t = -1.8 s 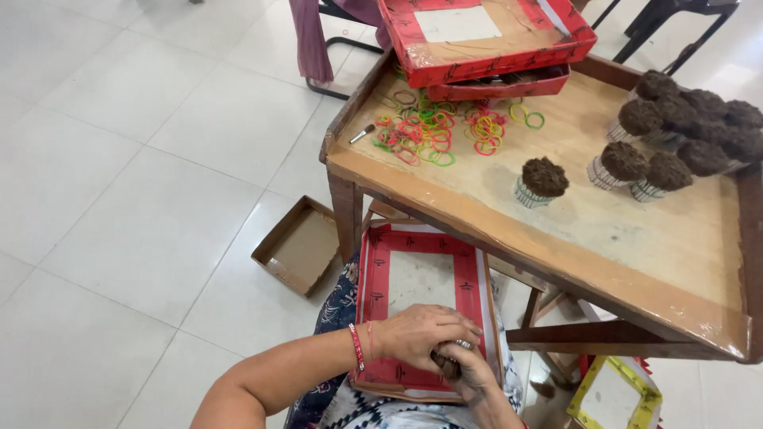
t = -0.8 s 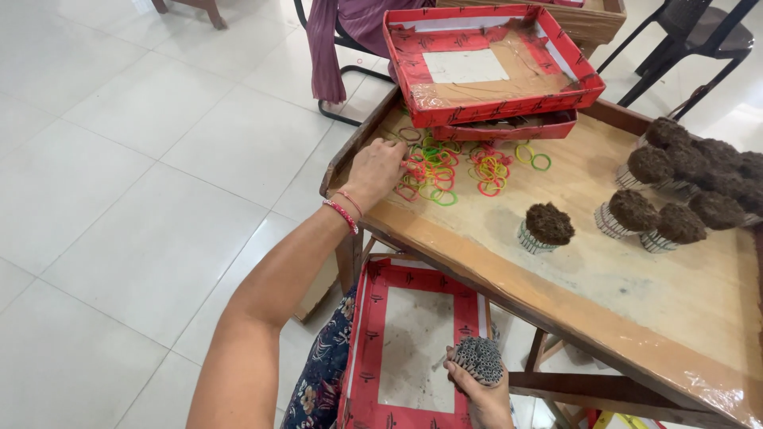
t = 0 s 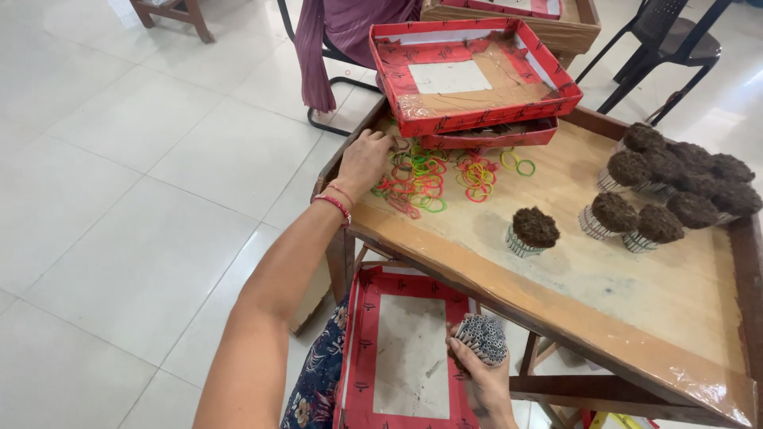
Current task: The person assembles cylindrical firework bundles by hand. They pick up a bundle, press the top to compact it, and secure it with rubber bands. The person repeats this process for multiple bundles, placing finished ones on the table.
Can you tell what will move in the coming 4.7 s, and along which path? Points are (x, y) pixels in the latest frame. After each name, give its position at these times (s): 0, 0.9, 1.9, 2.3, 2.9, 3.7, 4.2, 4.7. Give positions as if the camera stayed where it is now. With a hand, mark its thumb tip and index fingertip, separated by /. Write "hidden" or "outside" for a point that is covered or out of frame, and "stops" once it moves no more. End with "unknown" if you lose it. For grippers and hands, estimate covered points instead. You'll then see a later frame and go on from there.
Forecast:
brown-tipped tube bundle: (480, 340) (481, 329) (448, 370) (468, 363) (468, 381) (567, 334) (557, 260) (536, 255)
red rubber band: hidden (441, 303) (462, 328) (449, 339) (467, 384) (556, 342) hidden hidden
left hand: (384, 152)/(390, 148) (437, 308)/(445, 298) (462, 414)/(467, 334) (450, 394)/(448, 320) (456, 424)/(497, 353) (548, 321)/(568, 259) (549, 266)/(561, 221) (590, 228)/(599, 167)
right hand: (457, 343)/(467, 323) (452, 331)/(470, 297) (428, 364)/(455, 325) (438, 355)/(462, 340) (438, 378)/(448, 345) (537, 340)/(539, 314) (543, 285)/(556, 251) (543, 273)/(537, 262)

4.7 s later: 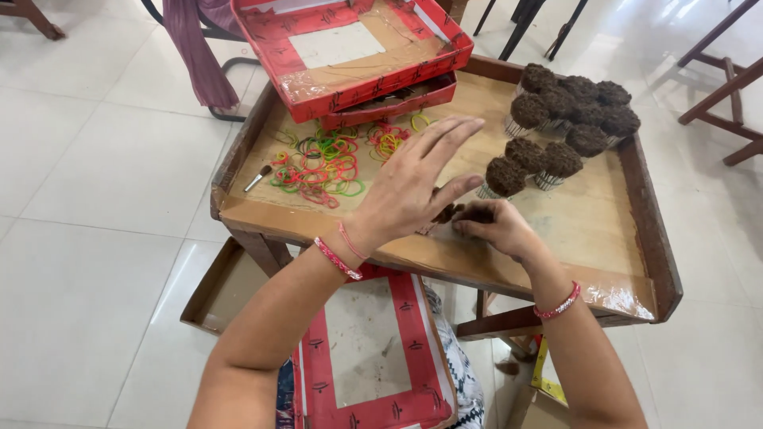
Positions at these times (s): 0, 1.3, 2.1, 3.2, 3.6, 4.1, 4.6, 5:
brown-tipped tube bundle: (446, 217) (418, 201) (421, 208) (414, 212) (418, 215) (422, 221) stops
small metal tube with brown tip: hidden (473, 230) (442, 225) (433, 223) (430, 223) hidden hidden hidden
left hand: (477, 185)/(474, 123) (447, 176)/(439, 147) (436, 205)/(428, 200) (429, 206)/(421, 203) (424, 207)/(420, 205) stops
right hand: (459, 230)/(454, 221) (483, 233)/(478, 224) (443, 228)/(446, 218) (454, 227)/(444, 213) (433, 223)/(435, 219) (426, 223)/(430, 212) (420, 217)/(422, 209) (427, 211)/(432, 196)

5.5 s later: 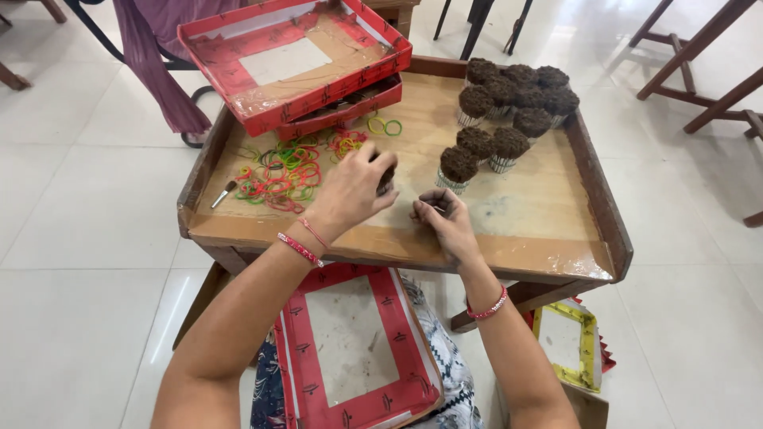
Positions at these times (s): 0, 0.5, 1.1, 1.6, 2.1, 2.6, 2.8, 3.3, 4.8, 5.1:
brown-tipped tube bundle: (383, 180) (386, 187) (389, 196) (396, 199) (386, 200) (394, 205) (389, 193) (395, 185) (401, 178) (411, 184)
brown-tipped tube bundle: (457, 169) (457, 169) (457, 169) (457, 169) (457, 169) (457, 169) (457, 169) (457, 169) (457, 169) (434, 193)
brown-tipped tube bundle: (475, 144) (475, 144) (475, 144) (475, 144) (475, 144) (475, 144) (475, 144) (475, 144) (437, 165) (437, 170)
left hand: (396, 194)/(390, 165) (409, 191)/(411, 170) (389, 215)/(405, 179) (413, 197)/(403, 194) (392, 189)/(388, 188) (396, 193)/(391, 193) (400, 218)/(393, 183) (404, 197)/(402, 174) (394, 204)/(405, 143) (421, 230)/(402, 151)
right hand: (420, 206)/(422, 200) (439, 195)/(440, 193) (433, 199)/(434, 197) (427, 206)/(424, 200) (402, 208)/(404, 202) (399, 214)/(401, 201) (430, 209)/(431, 195) (439, 213)/(438, 205) (463, 198)/(457, 166) (434, 238)/(450, 157)

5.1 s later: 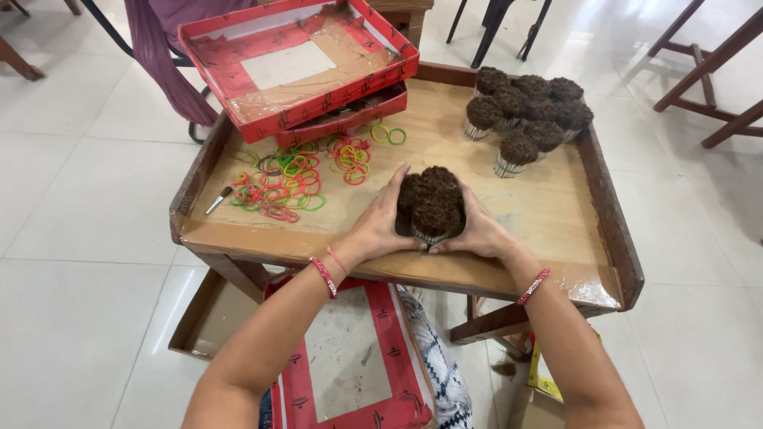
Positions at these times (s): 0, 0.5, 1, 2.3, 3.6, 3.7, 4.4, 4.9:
yellow-green rubber band: hidden hidden hidden (387, 170) (415, 238) (417, 239) stops
left hand: (421, 246)/(404, 163) (421, 248)/(408, 167) (404, 228)/(390, 165) (390, 170)/(389, 157) (374, 193)/(400, 169) (375, 197)/(399, 172) (384, 196)/(387, 177) (414, 250)/(397, 175)
right hand: (434, 254)/(454, 170) (433, 254)/(458, 183) (440, 248)/(464, 215) (468, 245)/(492, 218) (461, 245)/(468, 173) (458, 245)/(467, 177) (460, 244)/(469, 202) (430, 253)/(451, 192)

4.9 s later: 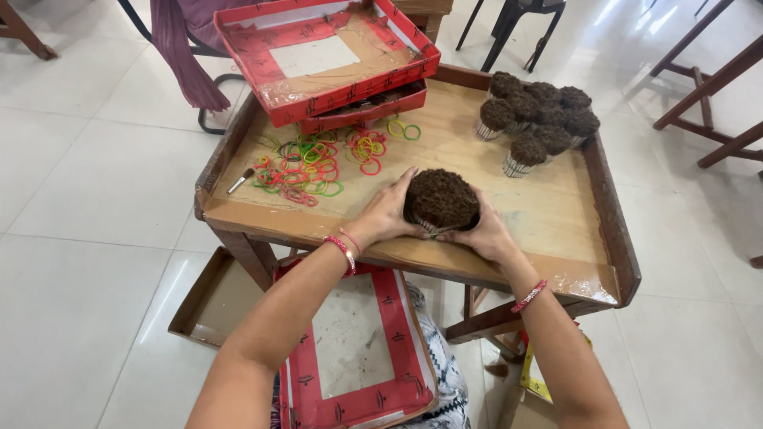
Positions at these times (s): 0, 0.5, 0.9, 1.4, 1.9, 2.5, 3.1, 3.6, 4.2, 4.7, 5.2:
brown-tipped tube bundle: (427, 197) (420, 196) (415, 196) (411, 200) (404, 197) (415, 194) (440, 201) (481, 178) (385, 190) (413, 198) (423, 196)
brown-tipped tube bundle: (444, 213) (436, 214) (431, 211) (426, 219) (420, 216) (433, 211) (461, 238) (487, 220) (399, 207) (427, 214) (441, 219)
brown-tipped tube bundle: (455, 191) (447, 189) (443, 190) (439, 193) (434, 193) (446, 194) (466, 213) (496, 196) (413, 182) (441, 188) (451, 198)
yellow-green rubber band: (432, 229) (431, 232) (428, 235) (424, 238) (421, 229) (417, 218) (435, 204) (479, 197) hidden hidden (423, 218)
left hand: (425, 237)/(413, 164) (405, 221)/(403, 155) (414, 228)/(407, 152) (413, 240)/(398, 161) (397, 232)/(396, 160) (407, 225)/(404, 151) (443, 258)/(479, 233) (430, 291)/(444, 281) (367, 207)/(368, 151) (402, 234)/(404, 154) (413, 221)/(410, 151)
right hand: (440, 241)/(462, 185) (448, 243)/(469, 165) (426, 240)/(443, 176) (442, 251)/(463, 165) (411, 242)/(463, 179) (420, 234)/(454, 170) (463, 244)/(447, 237) (489, 221)/(478, 196) (411, 238)/(464, 170) (423, 243)/(464, 157) (426, 232)/(462, 170)

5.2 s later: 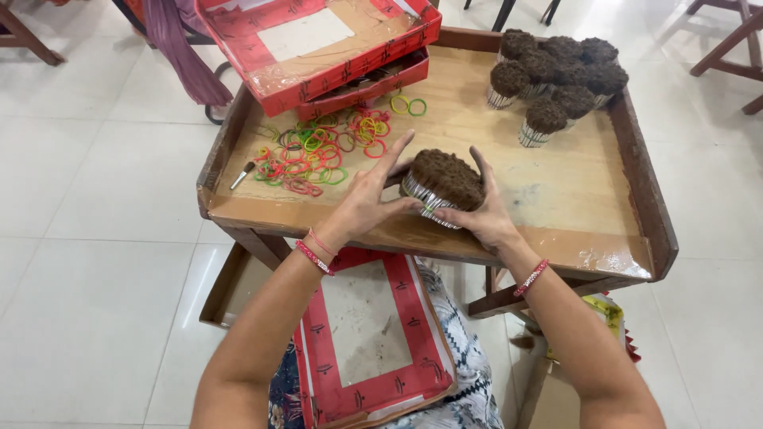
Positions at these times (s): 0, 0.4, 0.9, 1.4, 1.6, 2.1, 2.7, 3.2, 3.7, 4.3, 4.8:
brown-tipped tube bundle: (428, 179) (437, 189) (450, 184) (451, 172) (430, 172) (406, 169) (434, 170) (438, 184) (453, 186) (468, 178) (451, 170)
brown-tipped tube bundle: (448, 203) (461, 223) (464, 224) (469, 193) (443, 192) (422, 187) (449, 209) (470, 216) (466, 223) (471, 214) (469, 194)
brown-tipped tube bundle: (459, 179) (461, 197) (474, 190) (481, 171) (458, 162) (433, 155) (459, 185) (462, 197) (478, 190) (492, 183) (478, 167)
yellow-green rubber band: (429, 203) (442, 195) (460, 185) hidden hidden hidden hidden hidden (466, 192) (496, 175) hidden
left hand: (419, 207)/(410, 132) (446, 236)/(491, 208) (451, 243)/(474, 214) (386, 182)/(392, 150) (407, 181)/(408, 139) (411, 211)/(402, 131) (434, 202)/(456, 156) (456, 241)/(505, 236) (457, 234)/(475, 216) (439, 254)/(439, 242) (378, 166)/(378, 140)
right hand: (433, 217)/(469, 147) (460, 214)/(449, 204) (481, 211)/(455, 199) (442, 201)/(509, 155) (422, 220)/(505, 162) (421, 216)/(450, 118) (454, 203)/(441, 193) (460, 215)/(442, 204) (483, 215)/(461, 205) (504, 204)/(475, 183) (441, 198)/(503, 157)

